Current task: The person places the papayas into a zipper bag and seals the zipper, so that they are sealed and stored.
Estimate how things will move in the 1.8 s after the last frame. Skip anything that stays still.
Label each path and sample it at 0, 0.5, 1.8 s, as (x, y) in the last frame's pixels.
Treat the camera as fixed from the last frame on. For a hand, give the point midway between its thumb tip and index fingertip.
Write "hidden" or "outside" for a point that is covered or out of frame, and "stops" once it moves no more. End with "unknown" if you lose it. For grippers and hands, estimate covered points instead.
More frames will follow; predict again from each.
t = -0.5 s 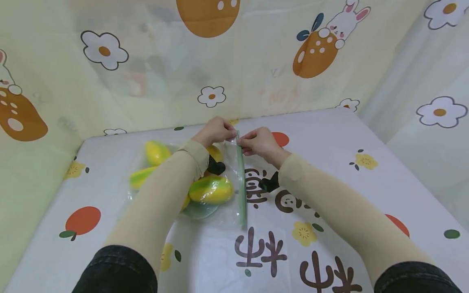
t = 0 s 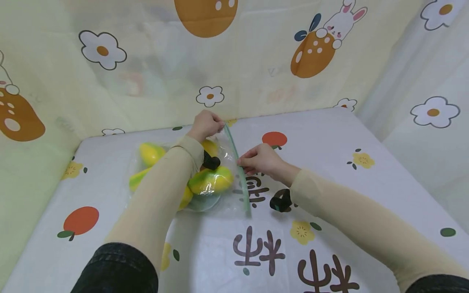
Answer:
left hand: (232, 126) (227, 122) (145, 161)
right hand: (245, 163) (255, 189) (246, 159)

